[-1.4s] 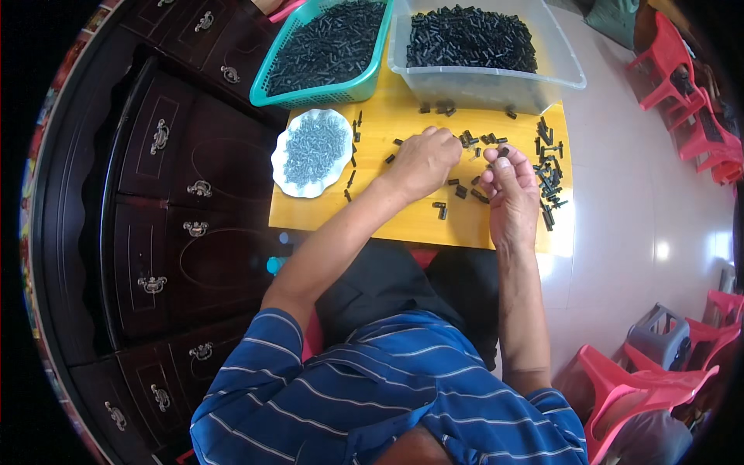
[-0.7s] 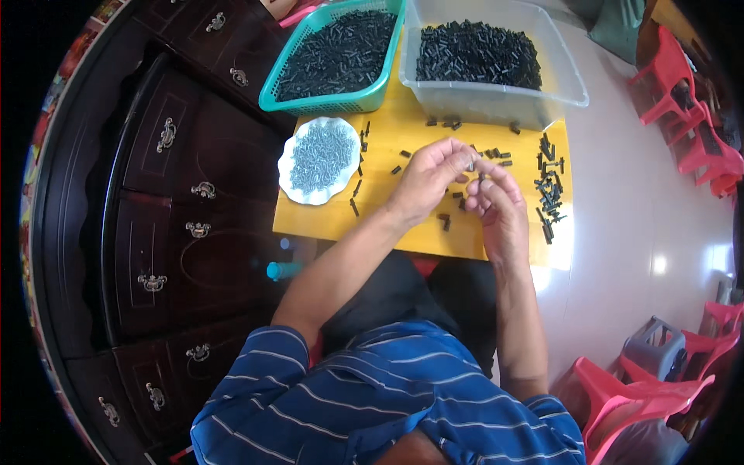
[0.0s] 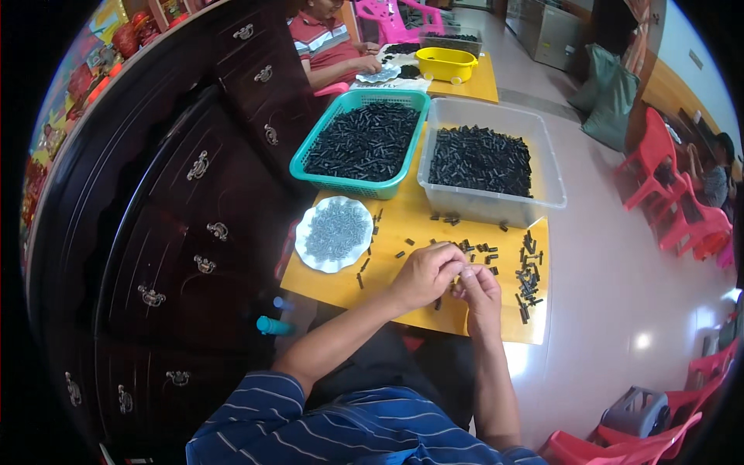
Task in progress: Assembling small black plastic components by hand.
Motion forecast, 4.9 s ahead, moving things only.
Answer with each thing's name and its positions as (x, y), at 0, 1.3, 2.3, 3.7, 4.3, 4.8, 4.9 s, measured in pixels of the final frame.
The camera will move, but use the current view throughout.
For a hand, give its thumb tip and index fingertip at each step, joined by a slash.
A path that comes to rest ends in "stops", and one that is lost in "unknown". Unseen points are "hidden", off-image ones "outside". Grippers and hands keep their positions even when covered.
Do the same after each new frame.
short black plastic tube: (465, 269) hidden hidden (467, 269) (488, 264) (501, 260) (502, 260)
left hand: (460, 264)/(460, 263) (449, 260)/(445, 260) (445, 262)/(447, 258) (458, 266)/(460, 263) (443, 250)/(449, 241) (455, 266)/(457, 261) (455, 266)/(457, 262)
right hand: (466, 270)/(460, 273) (469, 268)/(463, 271) (466, 267)/(459, 267) (476, 266)/(469, 264) (498, 263)/(490, 260) (510, 264)/(503, 258) (511, 264)/(504, 258)

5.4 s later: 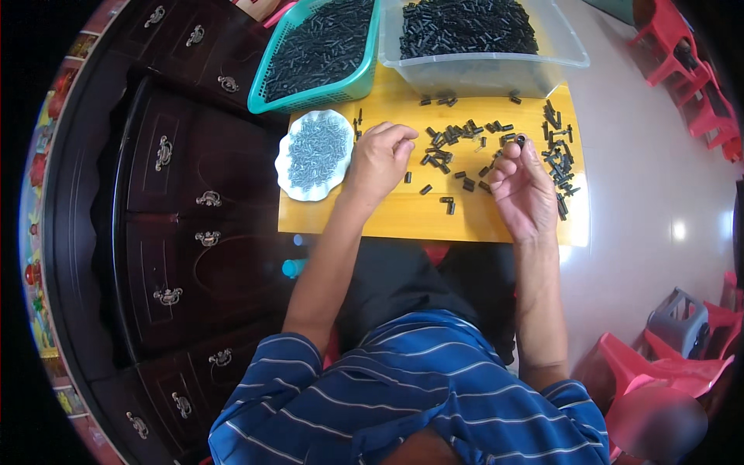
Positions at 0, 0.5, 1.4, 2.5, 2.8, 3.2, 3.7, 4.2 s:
short black plastic tube: (521, 141) (517, 141) (508, 141) (450, 171) (447, 174) (444, 181) (447, 171) (448, 176)
left hand: (410, 145)/(414, 137) (311, 173)/(326, 168) (426, 149)/(425, 144) (433, 169)/(442, 161) (434, 170)/(441, 164) (432, 174)/(436, 155) (449, 190)/(443, 147) (444, 185)/(450, 156)
right hand: (532, 146)/(522, 138) (528, 147)/(519, 141) (523, 146)/(513, 139) (462, 171)/(455, 164) (454, 175)/(452, 170) (451, 179)/(442, 174) (461, 170)/(448, 167) (463, 170)/(448, 177)

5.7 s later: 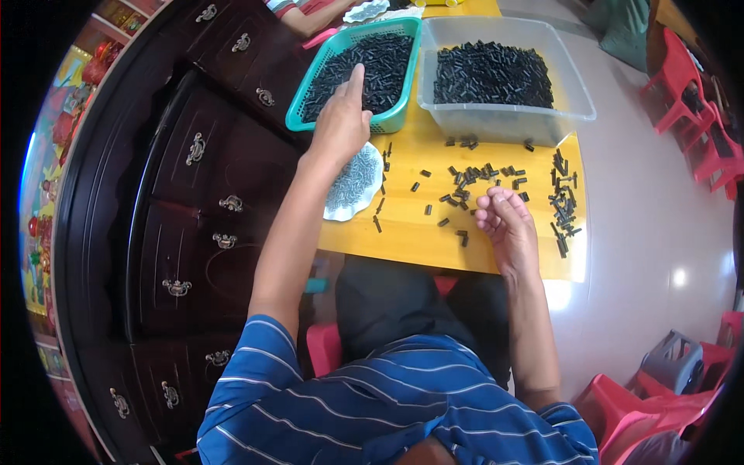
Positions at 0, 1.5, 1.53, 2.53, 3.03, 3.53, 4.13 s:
short black plastic tube: hidden (450, 187) (449, 186) (474, 213) (475, 214) hidden hidden
left hand: (365, 107)/(359, 65) (430, 187)/(458, 178) (432, 187)/(459, 178) (473, 227)/(483, 204) (477, 228)/(486, 205) (403, 174)/(411, 162) (428, 213)/(428, 199)
right hand: (499, 194)/(492, 192) (497, 198)/(489, 196) (497, 197)/(489, 196) (484, 208)/(468, 210) (487, 207)/(471, 210) (454, 227)/(452, 236) (429, 278)/(435, 279)

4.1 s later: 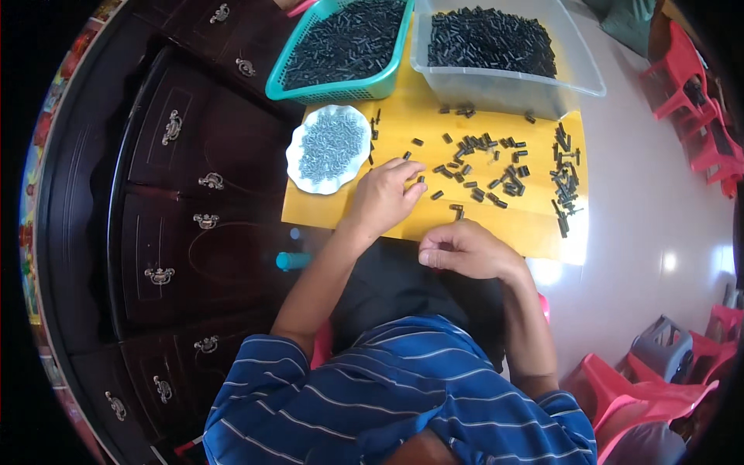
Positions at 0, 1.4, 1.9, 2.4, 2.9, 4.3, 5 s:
short black plastic tube: hidden (536, 159) (524, 159) (517, 162) (472, 194) (488, 176) (433, 227)
left hand: (421, 186)/(421, 171) (469, 174)/(471, 167) (468, 166)/(466, 164) (471, 159)/(469, 153) (465, 186)/(470, 175) (406, 223)/(408, 216) (421, 227)/(422, 213)
right hand: (423, 257)/(429, 258) (541, 164)/(538, 157) (531, 163)/(527, 155) (525, 163)/(517, 160) (480, 179)/(472, 190) (495, 170)/(487, 179) (436, 220)/(434, 227)

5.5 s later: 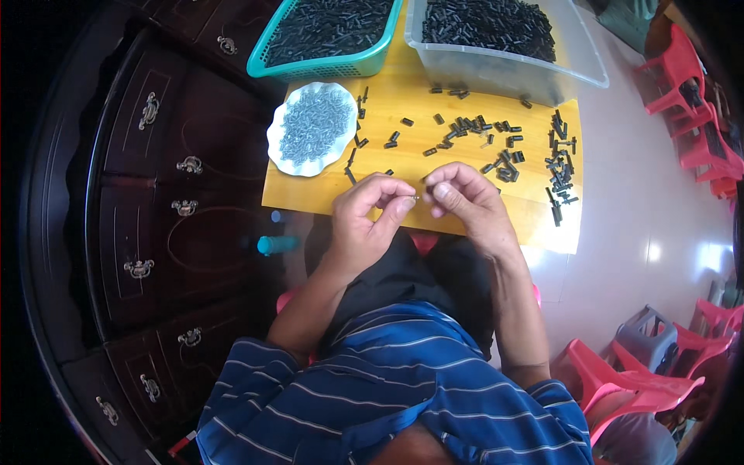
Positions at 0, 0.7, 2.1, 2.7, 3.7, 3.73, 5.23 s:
short black plastic tube: (429, 189) (431, 185) (448, 175) (478, 162) (480, 159) (477, 159) (450, 172)
tiny metal insert: (416, 196) (423, 184) (441, 174) hidden (448, 152) (448, 150) (447, 167)
left hand: (405, 200)/(407, 193) (413, 186)/(415, 180) (431, 177)/(431, 169) (433, 155)/(433, 139) (441, 155)/(440, 152) (442, 153)/(441, 151) (437, 168)/(441, 159)
right hand: (435, 188)/(428, 188) (441, 185)/(432, 180) (458, 175)/(453, 171) (488, 164)/(484, 161) (491, 158)/(490, 155) (487, 160)/(485, 157) (454, 174)/(452, 172)

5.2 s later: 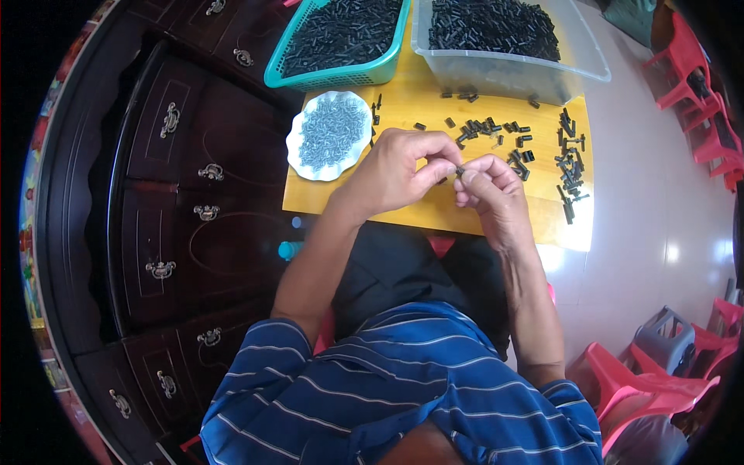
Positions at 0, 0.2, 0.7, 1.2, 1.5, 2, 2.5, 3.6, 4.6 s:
short black plastic tube: hidden hidden hidden hidden hidden hidden hidden (476, 161) (544, 140)
left hand: (447, 168)/(451, 159) (452, 167)/(460, 145) (452, 178)/(463, 146) (465, 176)/(466, 158) (466, 173)/(466, 156) (446, 176)/(450, 155) (368, 76)/(369, 42) (471, 166)/(475, 147) (491, 148)/(486, 145)
right hand: (465, 173)/(463, 171) (470, 172)/(462, 169) (468, 167)/(458, 169) (481, 164)/(464, 165) (484, 163)/(465, 164) (478, 164)/(465, 166) (442, 202)/(441, 211) (482, 161)/(481, 156) (547, 145)/(545, 133)

